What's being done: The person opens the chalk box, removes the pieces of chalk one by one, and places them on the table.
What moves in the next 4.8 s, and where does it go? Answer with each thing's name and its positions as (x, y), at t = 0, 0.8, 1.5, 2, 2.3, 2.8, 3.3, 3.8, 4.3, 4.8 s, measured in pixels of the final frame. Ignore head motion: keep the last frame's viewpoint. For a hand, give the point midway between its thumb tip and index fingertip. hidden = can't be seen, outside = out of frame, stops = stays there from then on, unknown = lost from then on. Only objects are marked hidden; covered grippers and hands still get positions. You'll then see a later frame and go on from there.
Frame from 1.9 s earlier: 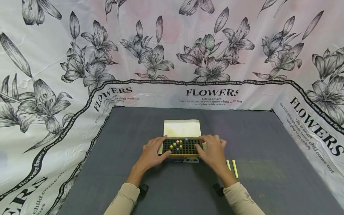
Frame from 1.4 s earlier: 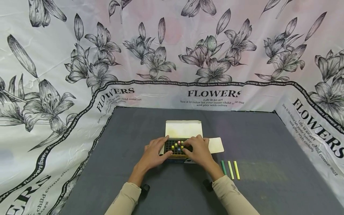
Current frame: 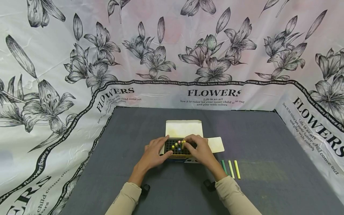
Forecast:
orange-yellow chalk stick: (183, 145) (209, 137) (243, 150) (244, 170) stops
right hand: (186, 142) (214, 134) (246, 144) (244, 160) (242, 162) (243, 160) (230, 142) (198, 144) (185, 148) (180, 149)

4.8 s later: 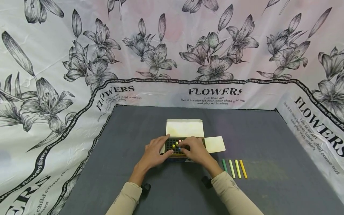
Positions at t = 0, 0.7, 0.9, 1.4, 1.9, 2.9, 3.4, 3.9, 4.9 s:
dark blue chalk stick: (180, 149) (181, 146) (181, 146) (186, 143) (208, 140) (251, 161) (249, 169) stops
right hand: (181, 148) (182, 145) (183, 144) (189, 139) (212, 136) (250, 151) (248, 159) (247, 160) (215, 137)

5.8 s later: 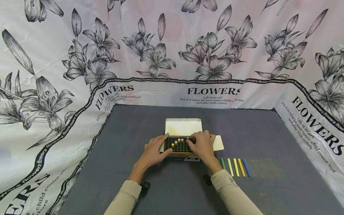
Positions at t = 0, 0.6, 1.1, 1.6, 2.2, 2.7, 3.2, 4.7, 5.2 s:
light blue chalk stick: (188, 138) (188, 138) (188, 136) (192, 132) (214, 128) (237, 137) (254, 154) (252, 168) (253, 167)
right hand: (191, 139) (190, 137) (191, 134) (196, 129) (221, 124) (243, 132) (258, 146) (251, 158) (244, 142)

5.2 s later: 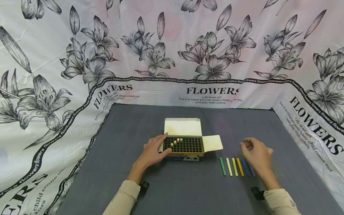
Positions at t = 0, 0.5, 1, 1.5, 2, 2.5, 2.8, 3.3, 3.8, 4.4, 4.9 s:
yellow-green chalk stick: (181, 140) (181, 140) (181, 140) (181, 139) (182, 139) (182, 138) (184, 137) (196, 136) (220, 141) (249, 151) (257, 163)
right hand: (243, 142) (206, 138) (188, 140) (183, 140) (183, 138) (184, 136) (187, 134) (200, 131) (223, 133) (250, 143) (255, 153)

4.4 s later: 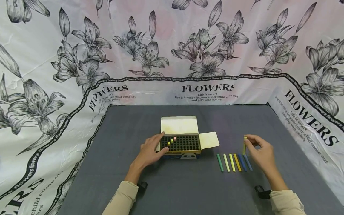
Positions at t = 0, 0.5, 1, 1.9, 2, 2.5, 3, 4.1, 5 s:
yellow-green chalk stick: (245, 146) (253, 158) (253, 162) stops
right hand: (245, 138) (251, 149) (250, 152) (244, 140) (241, 138) (213, 137) (195, 135) (176, 138) (176, 134)

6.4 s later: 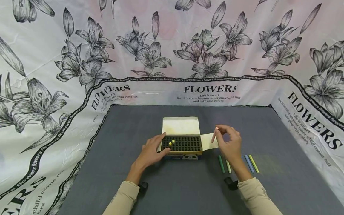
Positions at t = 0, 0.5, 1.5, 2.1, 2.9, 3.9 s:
pink chalk stick: (214, 135) (246, 144) (260, 163) stops
right hand: (217, 129) (248, 136) (257, 152) (256, 152) (218, 133) (176, 141)

